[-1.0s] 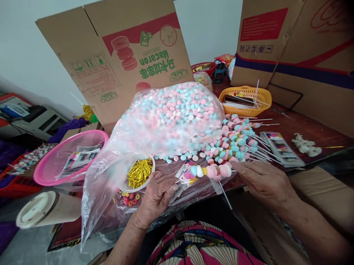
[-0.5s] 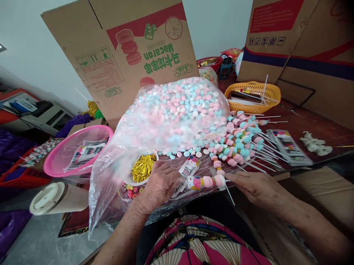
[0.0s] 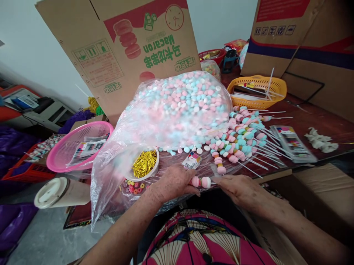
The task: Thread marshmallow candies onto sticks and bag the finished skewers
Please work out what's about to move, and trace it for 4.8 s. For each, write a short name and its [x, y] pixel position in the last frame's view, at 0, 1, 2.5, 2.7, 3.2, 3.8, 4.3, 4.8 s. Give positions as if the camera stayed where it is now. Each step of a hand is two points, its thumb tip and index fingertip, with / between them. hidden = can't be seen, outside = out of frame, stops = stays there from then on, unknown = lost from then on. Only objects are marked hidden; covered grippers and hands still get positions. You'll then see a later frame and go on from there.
marshmallow candy skewer: [200, 182] [168, 174] [173, 169] [175, 172] [174, 173] [176, 172] [176, 173] [173, 177]
clear printed candy wrapper: [191, 182] [154, 160] [157, 157] [161, 160] [164, 168] [165, 168] [165, 170] [166, 171]
left hand: [203, 195]/[198, 179] [152, 154]/[168, 162] [161, 148]/[163, 148] [172, 154]/[179, 157] [145, 150]/[155, 152] [147, 152]/[158, 153] [146, 150]/[159, 153] unknown
right hand: [220, 186]/[211, 187] [182, 192]/[184, 204] [196, 184]/[187, 178] [188, 184]/[184, 190] [197, 185]/[188, 179] [203, 183]/[191, 175] [199, 183]/[190, 176] [196, 190]/[187, 183]

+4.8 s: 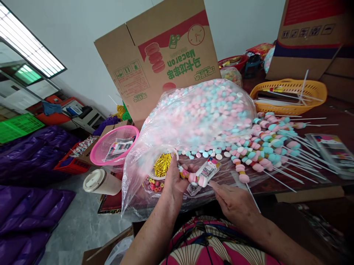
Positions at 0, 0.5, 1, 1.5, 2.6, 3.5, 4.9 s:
marshmallow candy skewer: [193, 177] [193, 176] [188, 171] [185, 162] [177, 172] [180, 166] [181, 170]
clear printed candy wrapper: [187, 170] [189, 171] [180, 166] [181, 155] [174, 169] [178, 163] [178, 168]
right hand: [217, 192]/[208, 185] [207, 190]/[205, 200] [204, 185]/[210, 197] [206, 194]/[206, 205] [210, 195]/[213, 204] [199, 188]/[206, 199] [207, 190]/[209, 201]

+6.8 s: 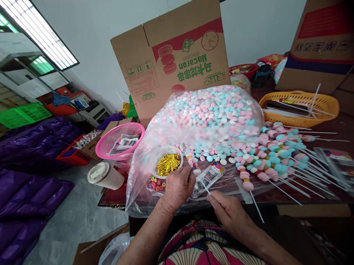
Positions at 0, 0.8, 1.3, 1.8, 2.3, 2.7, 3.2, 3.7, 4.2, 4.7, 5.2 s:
marshmallow candy skewer: [192, 163] [186, 171] [191, 166] [192, 164] [192, 164] [184, 173] [183, 173] [182, 174] [183, 174] [183, 176] [183, 170]
clear printed candy wrapper: [190, 160] [184, 167] [188, 163] [190, 161] [190, 161] [178, 167] [180, 170] [179, 172] [180, 172] [181, 172] [180, 168]
left hand: [190, 173]/[191, 177] [182, 151]/[188, 156] [192, 165]/[200, 172] [195, 173]/[193, 170] [194, 174]/[193, 171] [185, 161]/[185, 165] [168, 152]/[183, 160] [170, 153]/[177, 158] [166, 159]/[179, 161] [169, 161]/[185, 170] [199, 173]/[203, 179]
right hand: [210, 197]/[217, 211] [207, 198]/[205, 210] [207, 190]/[212, 204] [215, 191]/[211, 197] [218, 194]/[212, 190] [214, 201]/[206, 195] [216, 202]/[209, 196] [214, 203]/[208, 197] [214, 203]/[209, 198] [205, 205]/[203, 214] [205, 192]/[205, 202]

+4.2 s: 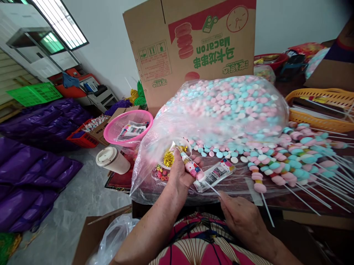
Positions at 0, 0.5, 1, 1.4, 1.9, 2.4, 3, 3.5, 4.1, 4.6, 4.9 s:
marshmallow candy skewer: [192, 167] [193, 169] [193, 163] [195, 164] [192, 168] [194, 169] [204, 159] [220, 187] [214, 194] [215, 189] [208, 180]
clear printed candy wrapper: [189, 164] [190, 164] [190, 161] [192, 161] [189, 166] [192, 167] [202, 157] [220, 187] [210, 195] [215, 189] [208, 181]
left hand: [175, 149]/[189, 153] [179, 152]/[195, 163] [212, 168]/[214, 174] [187, 148]/[191, 150] [176, 148]/[187, 154] [181, 148]/[192, 157] [207, 177]/[199, 162] [234, 203]/[232, 188] [229, 183]/[224, 187] [218, 180]/[217, 187] [213, 166]/[209, 172]
right hand: [224, 200]/[218, 194] [215, 201]/[211, 208] [216, 188]/[214, 198] [221, 196]/[216, 203] [221, 199]/[217, 212] [229, 198]/[222, 192] [235, 191]/[238, 205] [241, 180]/[259, 194] [234, 179]/[249, 190] [220, 182]/[225, 192] [226, 171]/[225, 167]

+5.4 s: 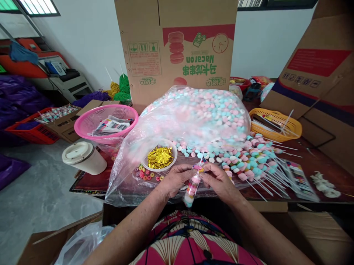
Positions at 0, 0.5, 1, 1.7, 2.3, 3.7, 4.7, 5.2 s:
marshmallow candy skewer: [193, 187] [203, 186] [197, 174] [188, 190] [194, 183] [179, 193] [141, 198] [143, 192]
clear printed candy wrapper: [192, 188] [202, 188] [197, 175] [187, 191] [194, 184] [178, 195] [141, 200] [143, 193]
left hand: [199, 172]/[200, 173] [204, 174]/[205, 181] [203, 165]/[201, 170] [199, 174]/[199, 178] [195, 177]/[197, 183] [193, 183]/[189, 191] [143, 178]/[146, 181] [144, 172]/[148, 174]
right hand: [201, 172]/[203, 176] [210, 176]/[210, 177] [199, 178]/[199, 180] [199, 180]/[198, 182] [191, 193]/[192, 196] [196, 179]/[186, 173] [158, 162]/[159, 158] [159, 158]/[160, 159]

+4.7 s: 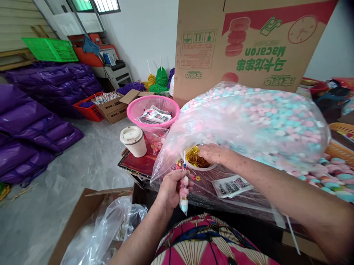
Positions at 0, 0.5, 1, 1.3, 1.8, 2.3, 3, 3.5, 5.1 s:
marshmallow candy skewer: [184, 191] [188, 186] [186, 184] [186, 183] [189, 183] [199, 186] [214, 192] [228, 195] outside
clear printed candy wrapper: [184, 193] [188, 187] [186, 185] [186, 184] [189, 184] [199, 187] [214, 194] [228, 197] outside
gold twist tie: hidden hidden hidden hidden [204, 147] [201, 167] [218, 177] [229, 176] hidden
left hand: [187, 172]/[189, 175] [189, 167]/[193, 169] [189, 165]/[192, 168] [187, 165]/[191, 168] [192, 165]/[192, 168] [205, 168]/[203, 170] [221, 176]/[214, 183] [240, 173]/[224, 170] [251, 173]/[247, 174]
right hand: [196, 158]/[195, 155] [197, 155]/[196, 155] [199, 155]/[197, 156] [196, 157]/[197, 156] [208, 149]/[208, 153] [205, 170]/[204, 176] [219, 179]/[219, 180] [232, 174]/[232, 183] outside

